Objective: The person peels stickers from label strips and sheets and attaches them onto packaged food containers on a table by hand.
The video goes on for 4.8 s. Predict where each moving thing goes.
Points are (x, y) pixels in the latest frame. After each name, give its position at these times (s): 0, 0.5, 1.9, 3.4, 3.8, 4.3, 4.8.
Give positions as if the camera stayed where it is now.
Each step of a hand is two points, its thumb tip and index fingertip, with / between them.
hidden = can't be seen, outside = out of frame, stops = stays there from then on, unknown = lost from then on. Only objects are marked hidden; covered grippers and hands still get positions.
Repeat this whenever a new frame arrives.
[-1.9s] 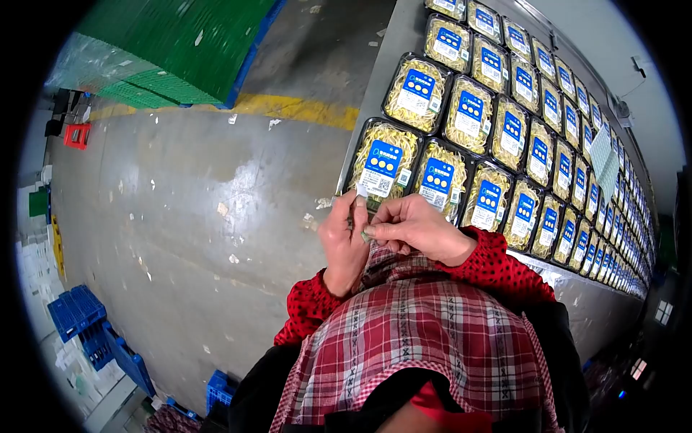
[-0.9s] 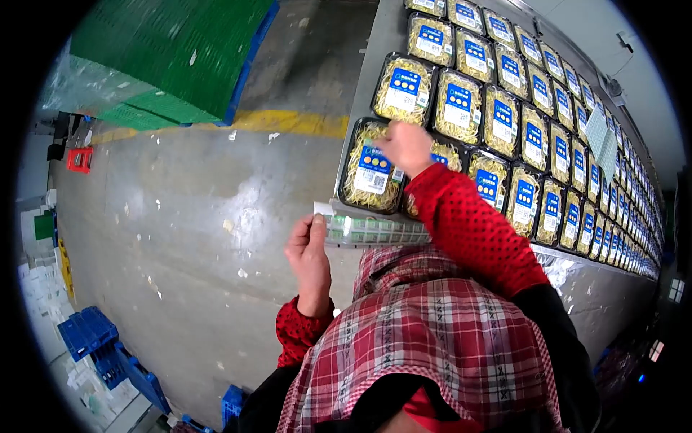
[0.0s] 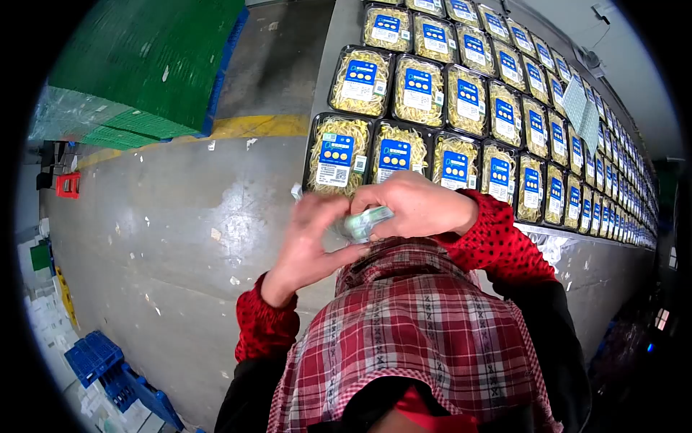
narrow green and white label strip: (362, 224) (379, 223) (368, 201) (407, 223) (410, 212) (410, 206) (418, 205)
left hand: (343, 222)/(333, 205) (378, 215)/(383, 212) (363, 185)/(366, 196) (409, 209)/(409, 207) (409, 197)/(414, 205) (405, 188)/(410, 196) (411, 188)/(414, 198)
right hand: (383, 233)/(367, 210) (398, 212)/(395, 195) (391, 177)/(396, 172) (424, 202)/(432, 200) (426, 186)/(416, 188) (469, 145)/(467, 140) (447, 153)/(447, 148)

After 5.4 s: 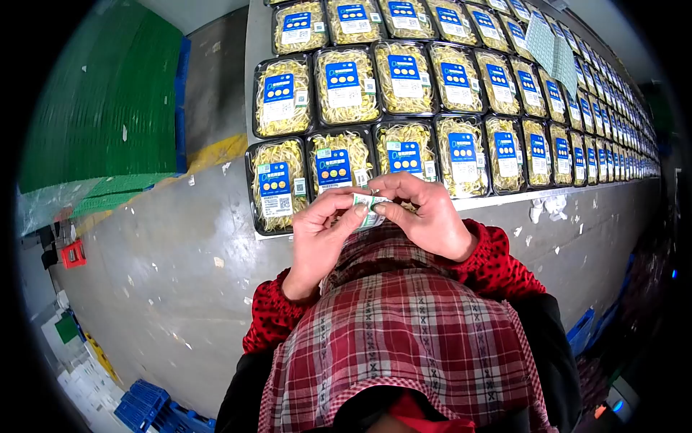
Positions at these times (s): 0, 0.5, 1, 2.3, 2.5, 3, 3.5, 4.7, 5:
narrow green and white label strip: (368, 211) (419, 204) (437, 193) (502, 151) (514, 151) (510, 159) (528, 159) (584, 159) (576, 168)
left hand: (360, 208)/(362, 199) (415, 205)/(411, 197) (435, 192)/(430, 187) (500, 152)/(497, 146) (511, 152)/(510, 145) (511, 157)/(505, 154) (529, 155)/(526, 153) (581, 156)/(579, 154) (577, 164)/(575, 162)
right hand: (383, 204)/(374, 188) (436, 202)/(433, 192) (464, 133)/(463, 137) (515, 150)/(514, 136) (523, 149)/(523, 139) (549, 138)/(546, 143) (557, 137)/(560, 142) (589, 155)/(590, 154) (585, 149)/(583, 152)

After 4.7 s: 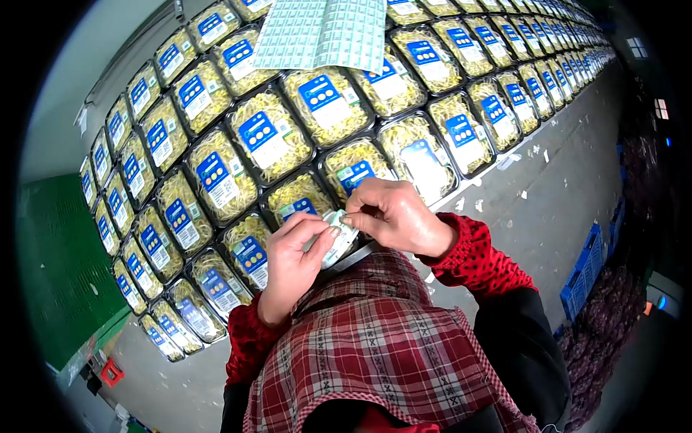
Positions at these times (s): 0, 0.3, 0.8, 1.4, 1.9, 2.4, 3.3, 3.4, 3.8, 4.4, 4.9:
narrow green and white label strip: (336, 237) (348, 241) (357, 240) (368, 231) (453, 172) (476, 153) (498, 117) (496, 103) (509, 105) (506, 135) (513, 130)
left hand: (332, 230)/(329, 227) (351, 229)/(346, 227) (359, 223)/(354, 223) (373, 199)/(372, 194) (444, 169)/(439, 164) (479, 140)/(472, 141) (493, 105)/(486, 105) (496, 107)/(493, 103) (506, 109)/(504, 104) (507, 125)/(502, 125) (512, 118)/(509, 115)
right hand: (353, 218)/(357, 211) (416, 147)/(416, 153) (458, 117)/(461, 119) (394, 195)/(391, 171) (467, 157)/(469, 150) (489, 99)/(491, 103) (509, 106)/(505, 92) (507, 104)/(503, 94) (518, 106)/(517, 100) (535, 82)/(534, 85) (547, 72)/(546, 71)

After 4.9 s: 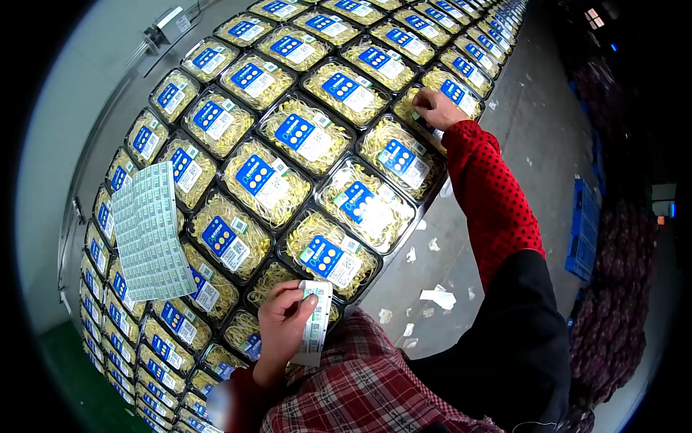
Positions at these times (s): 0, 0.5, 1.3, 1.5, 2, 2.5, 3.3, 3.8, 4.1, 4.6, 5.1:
narrow green and white label strip: (314, 322) (311, 295) (425, 132) (422, 110) (431, 161) (434, 159) (443, 118) (484, 75) (485, 64) (489, 51) (489, 44)
left hand: (314, 300)/(311, 295) (309, 264)/(305, 264) (419, 127)/(412, 125) (421, 119)/(415, 115) (428, 144)/(421, 146) (430, 141)/(425, 141) (438, 94)/(432, 99) (477, 72)/(473, 71) (484, 60)/(481, 61) (483, 43)/(481, 44) (482, 35)/(482, 38)
right hand: (417, 109)/(416, 106) (343, 233)/(338, 210) (430, 111)/(422, 103) (431, 106)/(426, 100) (450, 82)/(453, 88) (458, 65)/(460, 65) (448, 99)/(440, 86) (483, 64)/(482, 60) (477, 43)/(477, 45) (480, 32)/(482, 34) (488, 32)/(484, 24)

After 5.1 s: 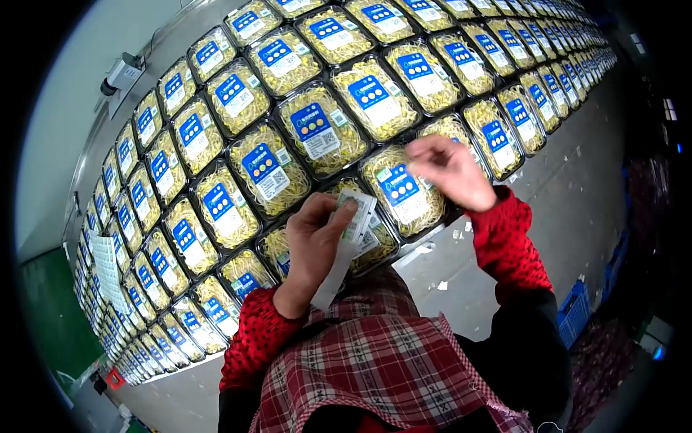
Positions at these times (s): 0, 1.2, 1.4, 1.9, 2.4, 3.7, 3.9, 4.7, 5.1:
narrow green and white label strip: (346, 238) (383, 237) (388, 228) (398, 200) (411, 188) (443, 198) (446, 195) (446, 195) (450, 190)
left hand: (352, 208)/(349, 215) (392, 219)/(385, 216) (394, 212)/(389, 209) (407, 166)/(402, 170) (421, 167)/(420, 165) (442, 182)/(437, 184) (443, 187)/(442, 185) stops
right hand: (416, 173)/(420, 150) (487, 126)/(493, 128) (512, 107)/(517, 108) (501, 102)/(506, 96) (436, 164)/(435, 148) (543, 102)/(542, 107) (541, 90)/(543, 95) (553, 78)/(553, 75) (546, 74)/(546, 69)

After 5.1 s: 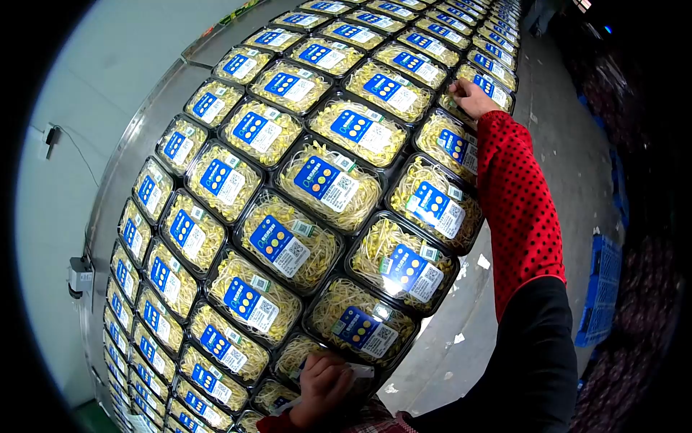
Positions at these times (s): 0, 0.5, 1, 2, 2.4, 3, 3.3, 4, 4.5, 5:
narrow green and white label strip: (359, 372) outside outside hidden hidden hidden hidden hidden hidden hidden
large pale green label sheet: (141, 424) (141, 424) (141, 424) outside outside outside outside outside (253, 428) (257, 417)
left hand: (349, 373)/(347, 369) (350, 373)/(342, 376) outside outside outside unknown
right hand: (454, 97)/(451, 90) (448, 94)/(452, 84) outside (133, 422)/(121, 405) outside unknown

